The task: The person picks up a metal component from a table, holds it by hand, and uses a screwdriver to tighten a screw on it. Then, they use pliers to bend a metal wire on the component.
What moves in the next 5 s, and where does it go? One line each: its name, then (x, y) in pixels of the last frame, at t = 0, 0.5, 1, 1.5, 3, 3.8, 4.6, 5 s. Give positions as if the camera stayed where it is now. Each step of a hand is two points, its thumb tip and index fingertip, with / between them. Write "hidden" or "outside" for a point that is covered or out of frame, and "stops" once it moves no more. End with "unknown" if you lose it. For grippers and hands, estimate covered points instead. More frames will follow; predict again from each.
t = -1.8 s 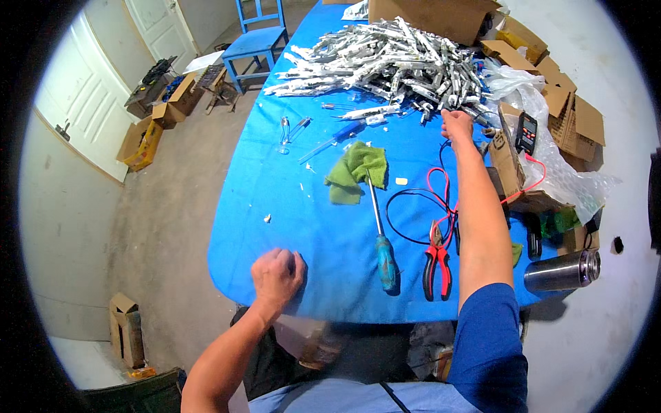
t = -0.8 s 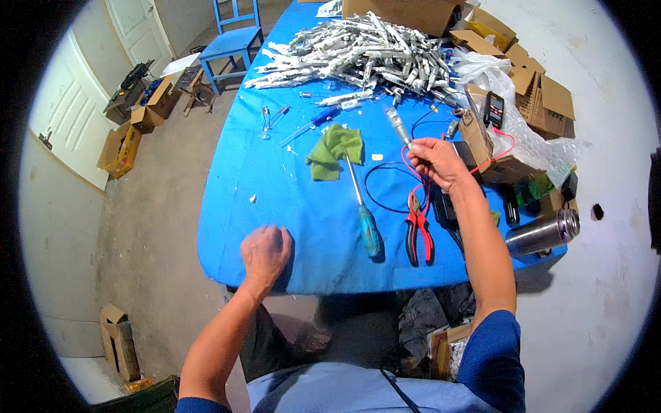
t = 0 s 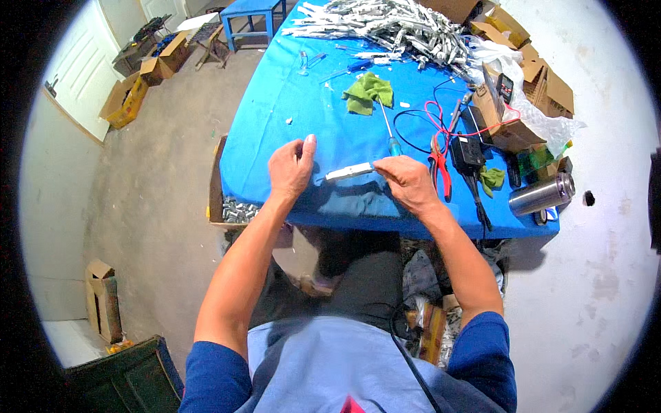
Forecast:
white and silver metal component: (349, 171) (349, 176) (349, 178) (354, 176) (353, 179) (355, 183) stops
teal-handled screwdriver: (391, 136) (391, 136) (391, 136) (391, 136) (395, 138) (405, 174) (404, 241) (400, 242)
left hand: (313, 138)/(304, 156) (320, 155)/(310, 162) (325, 187)/(315, 186) (320, 200)/(313, 200) (331, 187)/(321, 185) (334, 198)/(320, 198) stops
right hand: (383, 174)/(376, 165) (380, 178)/(376, 172) (381, 176)/(379, 169) (381, 177)/(380, 170) (392, 162)/(404, 148) (414, 198)/(418, 183) (421, 271)/(425, 252) (413, 273)/(417, 254)

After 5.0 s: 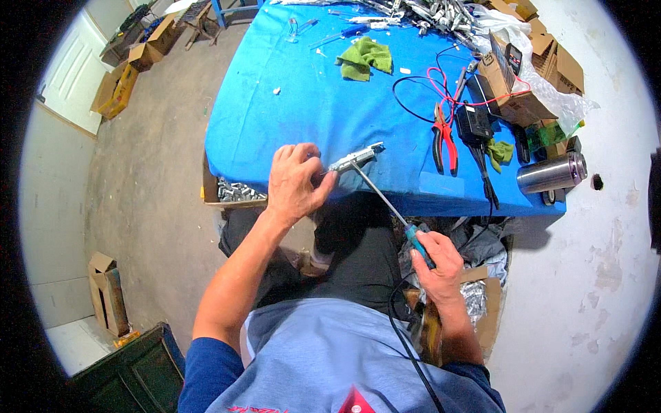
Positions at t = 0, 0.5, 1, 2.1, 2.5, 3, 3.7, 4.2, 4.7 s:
white and silver metal component: (355, 158) (361, 156) (365, 156) (356, 143) (356, 146) (356, 143) (353, 141) (353, 141) (350, 136)
teal-handled screwdriver: (402, 220) (401, 222) (401, 223) (404, 212) (407, 217) (406, 206) (402, 202) (407, 198) (400, 196)
left hand: (331, 177)/(315, 176) (335, 171)/(317, 171) (349, 164)/(334, 158) (348, 162)/(339, 160) (348, 164)/(338, 160) (348, 165)/(338, 161) (349, 163)/(339, 160) stops
right hand: (416, 254)/(421, 233) (411, 253)/(415, 230) (410, 256)/(413, 232) (413, 241)/(412, 218) (418, 245)/(415, 221) (421, 231)/(416, 209) (414, 228)/(410, 206) (423, 219)/(415, 200) (413, 219)/(411, 195)

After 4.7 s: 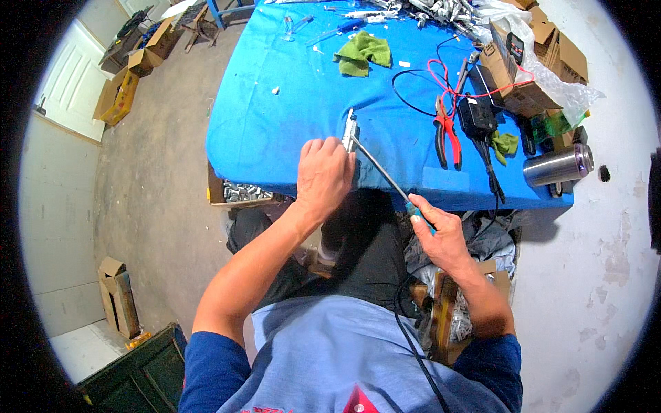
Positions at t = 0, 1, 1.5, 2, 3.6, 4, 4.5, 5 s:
teal-handled screwdriver: (402, 193) (406, 182) (405, 180) (403, 184) (431, 173) (393, 133) (377, 96) (378, 95)
left hand: (352, 157)/(341, 156) (349, 158)/(340, 159) (347, 155)/(339, 155) (348, 156)/(340, 156) (343, 150)/(333, 161) (332, 144)/(326, 162) (334, 148)/(329, 170) (336, 153)/(331, 172)
right hand: (416, 216)/(413, 191) (425, 199)/(416, 183) (427, 192)/(416, 180) (419, 201)/(413, 182) (442, 201)/(437, 182) (389, 156)/(388, 153) (357, 121)/(373, 112) (370, 120)/(372, 112)

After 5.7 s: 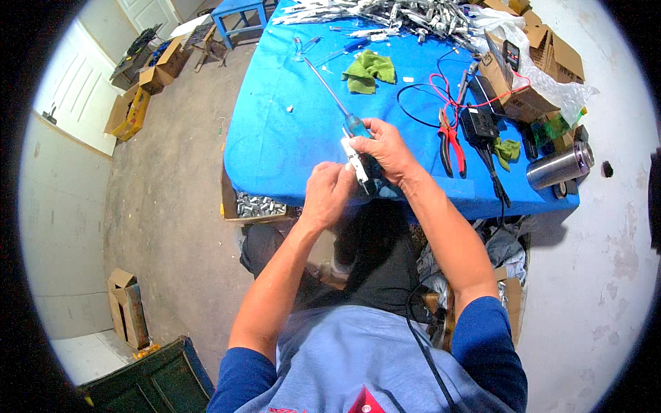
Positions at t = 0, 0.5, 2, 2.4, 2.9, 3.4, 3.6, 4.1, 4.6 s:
teal-handled screwdriver: (345, 113) (339, 124) (343, 136) (347, 131) (409, 174) (421, 215) (415, 213) stops
left hand: (351, 168)/(348, 185) (351, 168)/(346, 184) (318, 153)/(309, 156) (334, 167)/(323, 163) (341, 179)/(327, 175) stops
right hand: (349, 140)/(350, 128) (351, 149)/(346, 137) (370, 161)/(364, 139) (367, 159)/(364, 136) (430, 197)/(424, 177) (443, 237)/(436, 217) (437, 235)/(430, 216) (438, 235)/(428, 217) (440, 229)/(432, 212)

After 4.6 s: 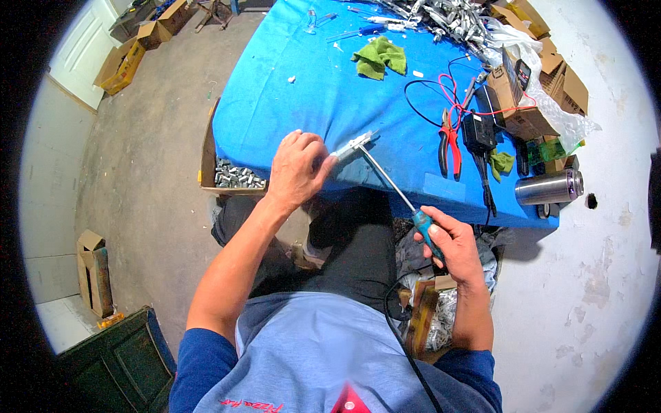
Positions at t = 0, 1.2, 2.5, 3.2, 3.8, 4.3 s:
white and silver metal component: (351, 147) (351, 145) (343, 133) (345, 139) stops
teal-handled screwdriver: (409, 205) (413, 196) (396, 183) (409, 178) (405, 186) (404, 189)
right hand: (430, 227)/(422, 209) (439, 215)/(428, 201) (411, 210)/(409, 186) (429, 200)/(426, 178) (429, 196)/(415, 191) (422, 216)/(419, 192)

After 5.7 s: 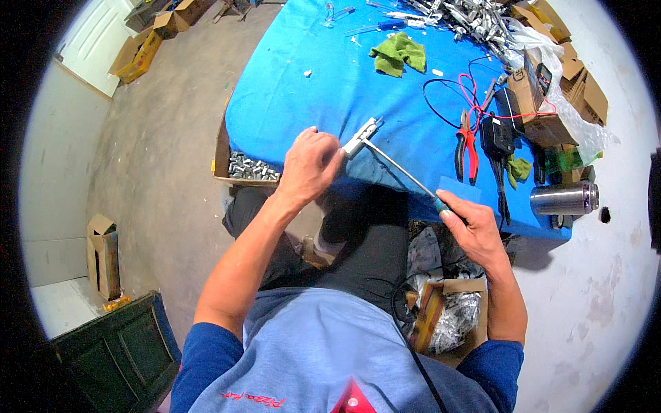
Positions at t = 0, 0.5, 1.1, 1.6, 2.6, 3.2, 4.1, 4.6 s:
white and silver metal component: (359, 139) (360, 139) (360, 139) (357, 139) (356, 142) (371, 142) stops
teal-handled screwdriver: (426, 190) (426, 189) (424, 184) (421, 179) (421, 180) (386, 229) (440, 184) (438, 175)
left hand: (339, 153)/(336, 149) (340, 153)/(335, 150) (340, 152)/(336, 149) (337, 154)/(333, 151) (330, 144)/(320, 140) (342, 147)/(331, 143) (351, 148)/(338, 147) (350, 146)/(338, 145)
right hand: (445, 214)/(442, 192) (445, 212)/(441, 189) (443, 207)/(437, 183) (443, 200)/(434, 185) (442, 202)/(434, 179) (410, 229)/(399, 216) (462, 205)/(456, 185) (460, 199)/(453, 177)

